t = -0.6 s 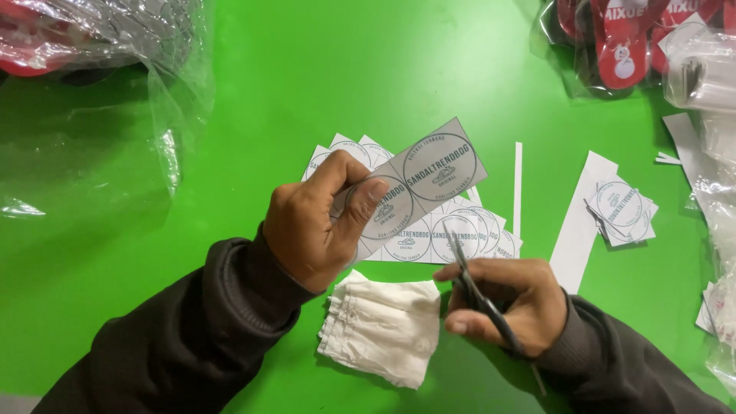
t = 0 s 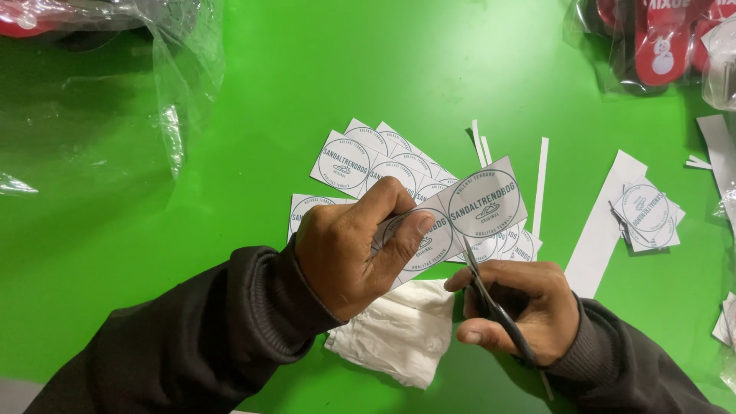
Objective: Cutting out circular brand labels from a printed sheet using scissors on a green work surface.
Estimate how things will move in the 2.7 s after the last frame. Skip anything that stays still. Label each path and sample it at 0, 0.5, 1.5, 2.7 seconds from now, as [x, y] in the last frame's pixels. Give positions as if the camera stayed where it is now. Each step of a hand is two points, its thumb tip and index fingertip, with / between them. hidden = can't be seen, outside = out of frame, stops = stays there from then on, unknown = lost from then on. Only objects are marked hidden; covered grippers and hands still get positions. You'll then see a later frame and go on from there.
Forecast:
right hand: [459, 336]/[453, 292] [460, 342]/[453, 295] [461, 336]/[463, 304] [462, 334]/[466, 308]

